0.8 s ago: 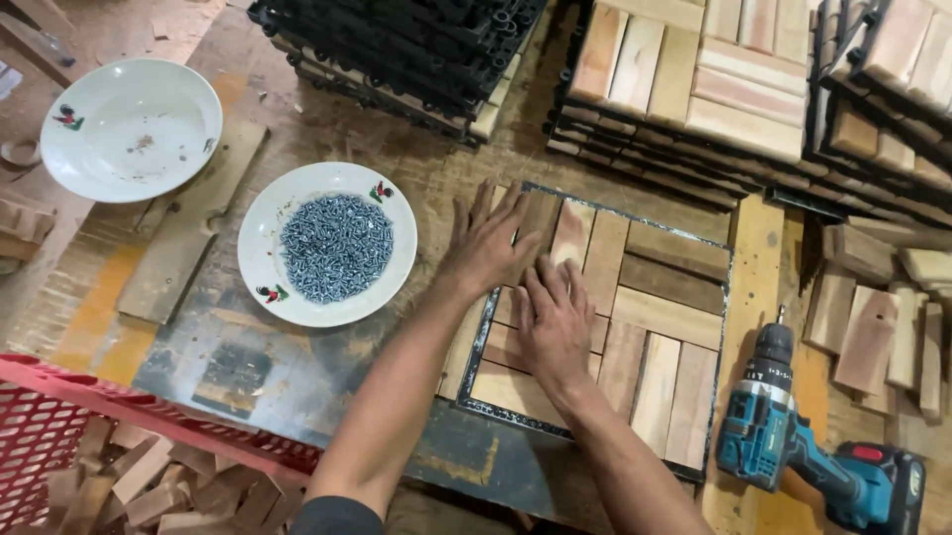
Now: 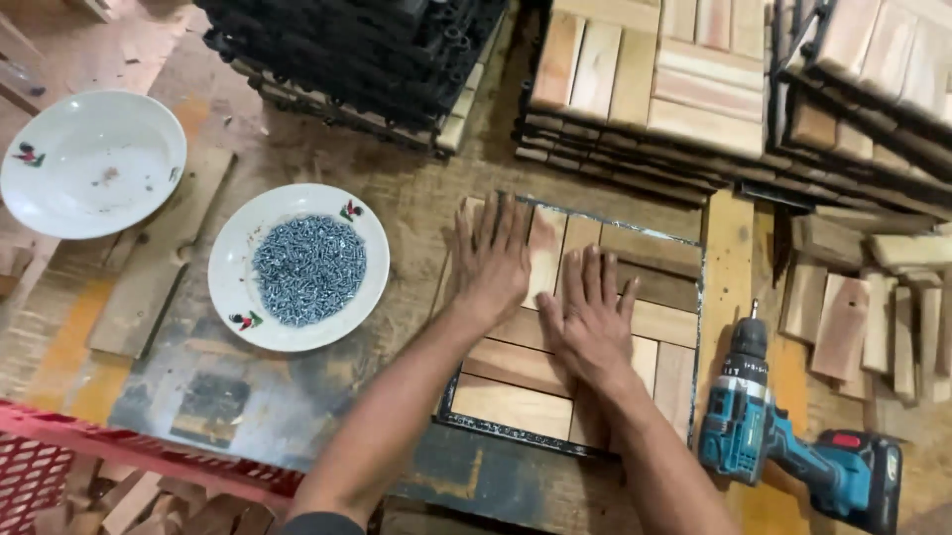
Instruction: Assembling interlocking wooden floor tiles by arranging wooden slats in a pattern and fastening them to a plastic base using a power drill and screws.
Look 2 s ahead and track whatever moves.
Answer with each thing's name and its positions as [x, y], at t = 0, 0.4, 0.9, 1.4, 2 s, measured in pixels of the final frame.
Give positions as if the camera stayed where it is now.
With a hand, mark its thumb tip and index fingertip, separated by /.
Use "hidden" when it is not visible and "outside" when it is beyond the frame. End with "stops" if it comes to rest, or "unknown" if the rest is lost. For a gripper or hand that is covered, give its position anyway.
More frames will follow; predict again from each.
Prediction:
left hand: [531, 239]/[524, 203] [568, 308]/[529, 239] [356, 149]/[336, 121] outside outside
right hand: [535, 297]/[569, 251] [574, 311]/[621, 274] [354, 29]/outside outside outside

